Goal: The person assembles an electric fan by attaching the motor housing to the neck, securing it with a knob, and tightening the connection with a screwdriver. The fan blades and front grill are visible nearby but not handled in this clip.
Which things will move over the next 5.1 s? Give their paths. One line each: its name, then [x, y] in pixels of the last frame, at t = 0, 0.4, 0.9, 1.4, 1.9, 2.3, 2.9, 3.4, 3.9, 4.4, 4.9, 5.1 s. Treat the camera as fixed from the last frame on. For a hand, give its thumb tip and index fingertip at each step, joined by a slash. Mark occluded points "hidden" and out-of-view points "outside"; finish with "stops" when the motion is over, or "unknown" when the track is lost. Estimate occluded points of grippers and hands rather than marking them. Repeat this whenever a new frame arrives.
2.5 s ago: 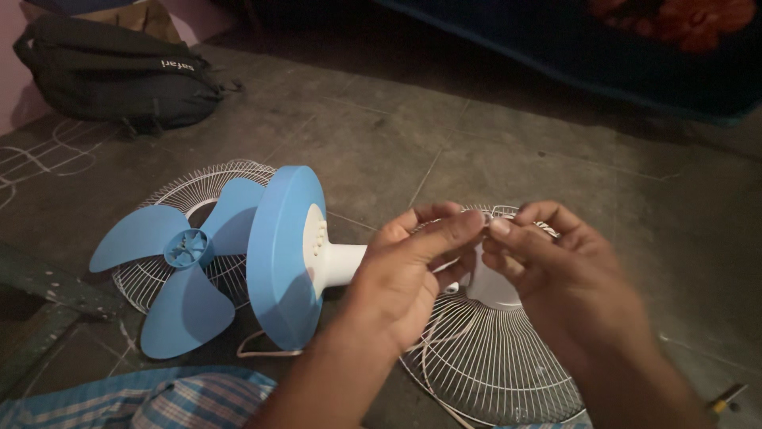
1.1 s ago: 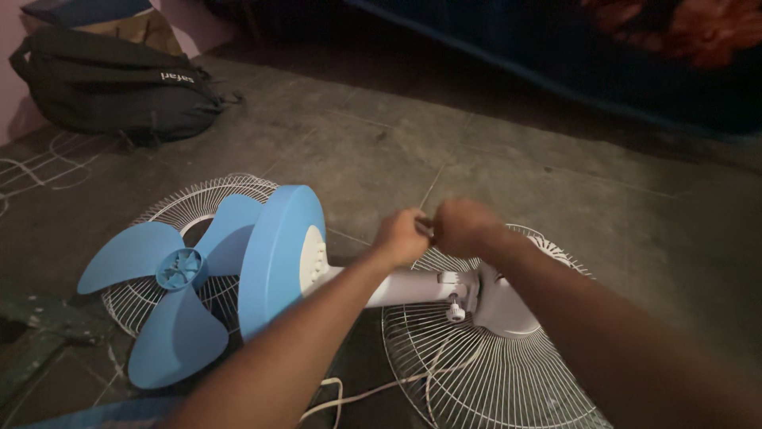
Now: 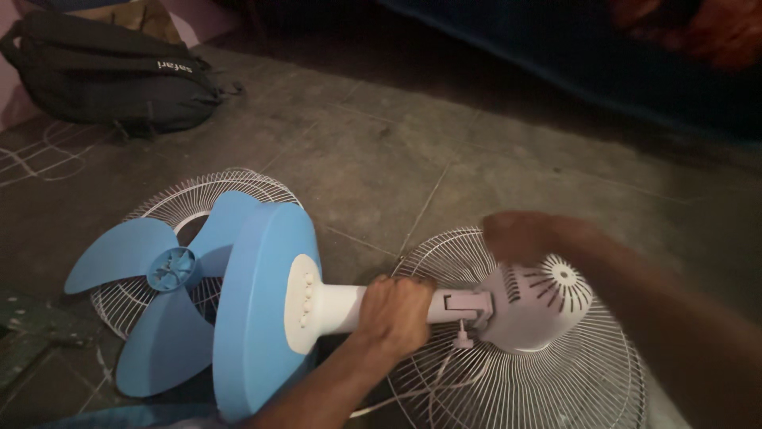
blue and white table fan body with rear grill: [436, 305] [435, 301] [451, 278] [459, 306] [443, 319] [432, 314] [432, 318] [437, 317] [422, 315] stops
left hand: [415, 313]/[426, 298] [419, 313]/[427, 296] [426, 285]/[442, 261] [438, 301]/[440, 281] [423, 317]/[425, 300] [412, 318]/[421, 288] [409, 316]/[419, 285] [420, 332]/[427, 287] [453, 340]/[454, 339] [442, 337]/[450, 337] [447, 337]/[452, 341] [449, 335]/[448, 334]
right hand: [495, 249]/[497, 242] [551, 298]/[554, 289] [581, 238]/[584, 227] [622, 270]/[613, 269] [554, 311]/[543, 322] [512, 336]/[517, 327] [467, 356]/[479, 344] [472, 351]/[482, 329] [466, 351]/[497, 327] [471, 351]/[470, 332] [463, 363]/[465, 336] [459, 350]/[462, 330]

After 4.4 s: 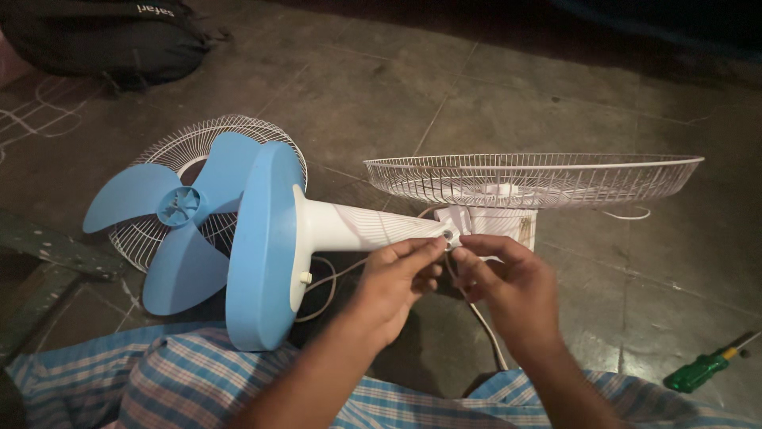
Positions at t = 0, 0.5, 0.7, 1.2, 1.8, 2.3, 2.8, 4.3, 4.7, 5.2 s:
left hand: [436, 248]/[444, 249] [440, 247]/[446, 253] [442, 247]/[442, 248] [409, 256]/[413, 218] [410, 258]/[413, 218] [410, 258]/[412, 218] [411, 260]/[411, 219] [426, 255]/[440, 225] [432, 254]/[450, 234] [422, 254]/[449, 236]
right hand: [462, 258]/[463, 244] [455, 267]/[457, 244] [451, 258]/[454, 241] [450, 243]/[457, 235] [450, 245]/[458, 240] [453, 239]/[459, 231] [452, 258]/[448, 236] [440, 282]/[449, 236] [500, 261]/[519, 251] [465, 283]/[528, 256]

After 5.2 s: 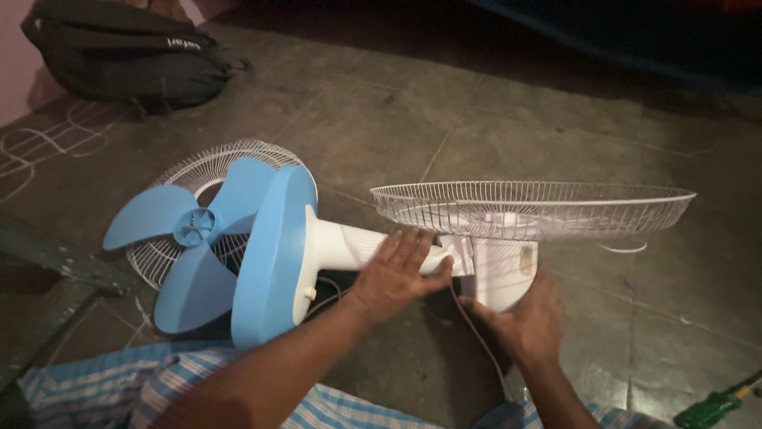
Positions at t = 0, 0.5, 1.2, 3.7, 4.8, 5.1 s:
blue and white table fan body with rear grill: [431, 256] [432, 259] [474, 253] [439, 234] stops
green and yellow screwdriver: [724, 403] [724, 403] hidden outside [487, 312] [486, 314]
left hand: [424, 274]/[450, 258] [431, 277]/[451, 268] [456, 268]/[500, 236] [443, 258]/[451, 212] stops
right hand: [466, 305]/[529, 280] [475, 302]/[528, 273] [563, 273]/[662, 220] outside [486, 332]/[499, 309] [483, 328]/[498, 322]

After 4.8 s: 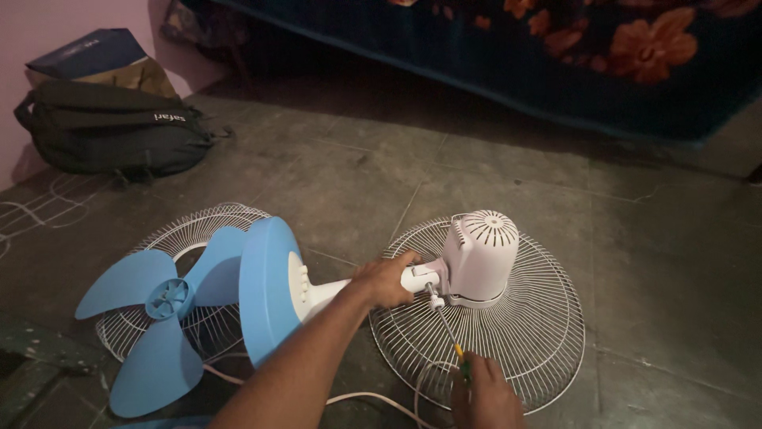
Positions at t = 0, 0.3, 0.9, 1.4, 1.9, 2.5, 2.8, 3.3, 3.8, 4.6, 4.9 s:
right hand: [457, 376]/[468, 351] [453, 371]/[467, 364] [464, 376]/[479, 366] [461, 360]/[469, 366] [456, 373]/[476, 375] [454, 374]/[472, 371] [461, 368]/[480, 374] [461, 368]/[474, 366] [468, 356]/[463, 364] [466, 352]/[471, 369] [457, 366]/[467, 362]

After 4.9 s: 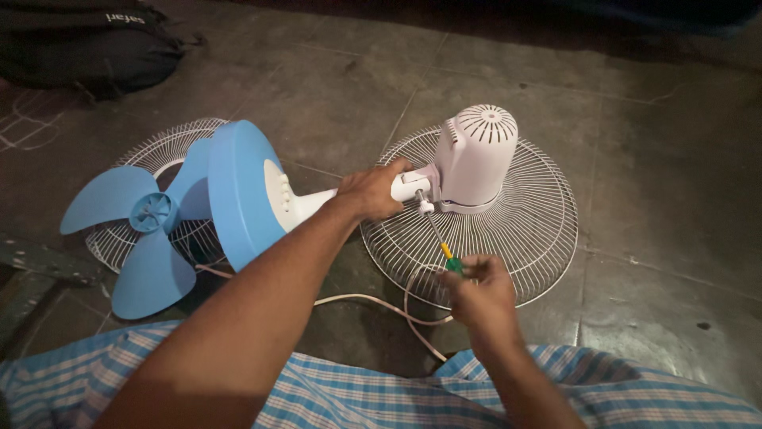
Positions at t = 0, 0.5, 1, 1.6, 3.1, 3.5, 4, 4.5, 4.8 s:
right hand: [446, 268]/[456, 265] [446, 265]/[457, 269] [449, 271]/[466, 267] [457, 256]/[452, 261] [438, 264]/[460, 271] [445, 266]/[454, 262] [437, 261]/[454, 268] [441, 264]/[447, 264] [444, 268]/[454, 264]

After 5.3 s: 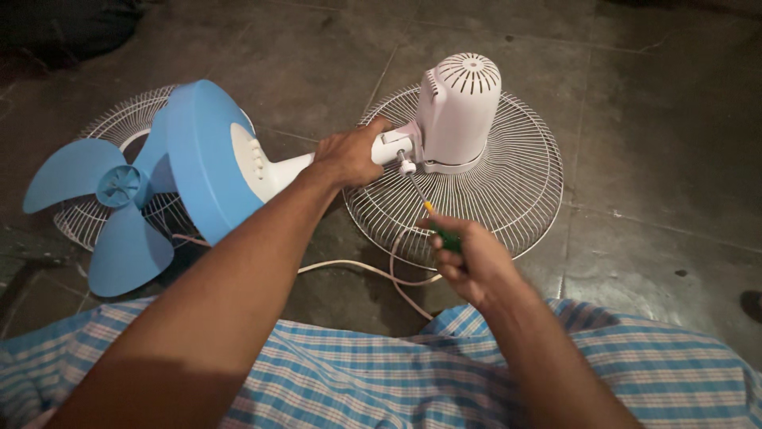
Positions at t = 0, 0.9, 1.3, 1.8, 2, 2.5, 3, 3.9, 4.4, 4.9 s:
right hand: [435, 221]/[424, 225] [429, 228]/[431, 229] [424, 227]/[442, 235] [441, 222]/[443, 223] [433, 223]/[454, 216] [437, 216]/[443, 229] [431, 226]/[451, 222] [434, 226]/[451, 221] [435, 219]/[438, 228] [437, 232]/[448, 228]

